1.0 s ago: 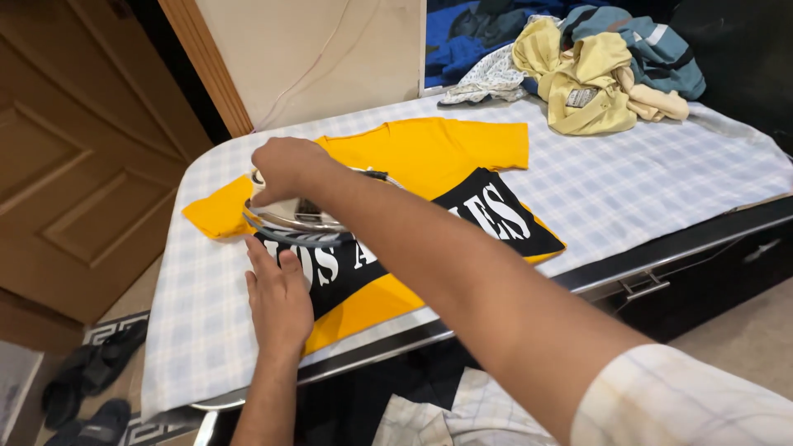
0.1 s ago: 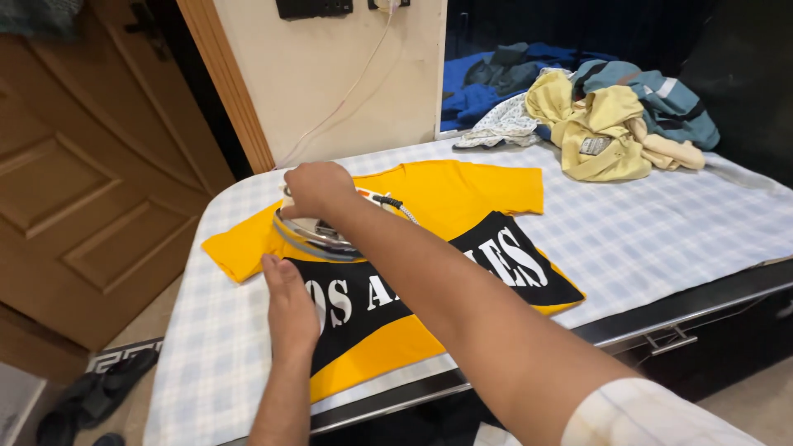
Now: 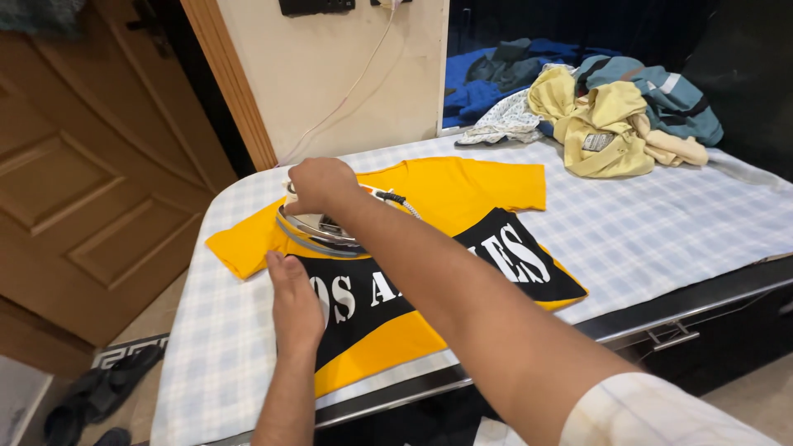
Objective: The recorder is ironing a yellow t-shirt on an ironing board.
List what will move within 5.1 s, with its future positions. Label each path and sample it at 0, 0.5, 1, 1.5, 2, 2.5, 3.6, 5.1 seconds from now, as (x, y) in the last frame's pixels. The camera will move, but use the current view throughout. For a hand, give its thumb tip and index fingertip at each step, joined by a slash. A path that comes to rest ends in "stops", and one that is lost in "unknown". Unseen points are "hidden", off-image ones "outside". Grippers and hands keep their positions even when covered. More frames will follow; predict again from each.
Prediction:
white and chrome clothes iron: (338, 223) (388, 306) (329, 196) (322, 229) (281, 204) (276, 227) (368, 184) (263, 210)
left hand: (289, 258)/(272, 251) (292, 237)/(276, 237) (341, 258)/(310, 232) (333, 256)/(326, 256) (322, 251)/(310, 259) (306, 232)/(295, 253) (324, 255)/(320, 250) (276, 245)/(271, 259)
right hand: (289, 214)/(305, 189) (328, 302)/(338, 259) (284, 189)/(298, 162) (279, 233)/(282, 201) (236, 199)/(249, 177) (235, 238)/(236, 209) (326, 171)/(344, 151) (210, 208)/(224, 183)

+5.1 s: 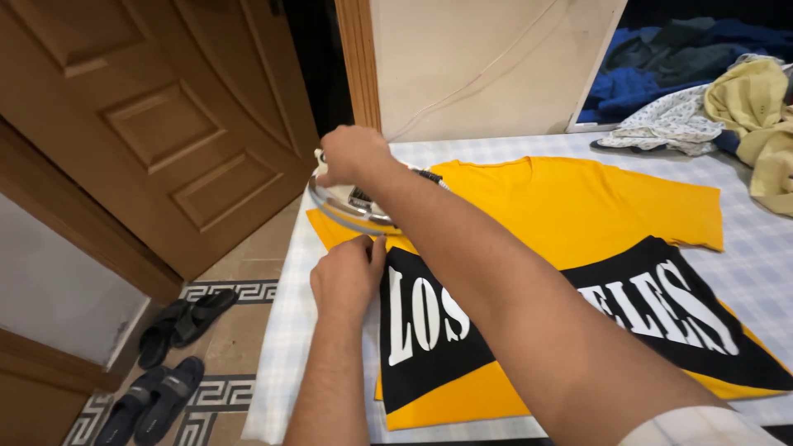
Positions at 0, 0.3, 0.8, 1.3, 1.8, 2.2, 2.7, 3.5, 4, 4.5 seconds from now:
white and chrome clothes iron: (369, 198) (435, 209) (463, 194) (499, 229) (612, 206) (611, 173) (690, 216) (724, 254) (756, 245) outside
left hand: (382, 241)/(372, 253) (431, 268)/(419, 262) (468, 257)/(439, 218) (467, 249)/(426, 205) (548, 245)/(514, 206) (573, 250)/(545, 214) (666, 252)/(626, 205) (675, 260)/(629, 221) (678, 278)/(657, 237) outside
right hand: (319, 189)/(334, 164) (389, 194)/(408, 166) (419, 174)/(438, 150) (449, 214)/(465, 183) (564, 182)/(582, 152) (569, 150)/(593, 130) (645, 184)/(665, 155) (676, 220)/(701, 193) (715, 202)/(749, 184) outside

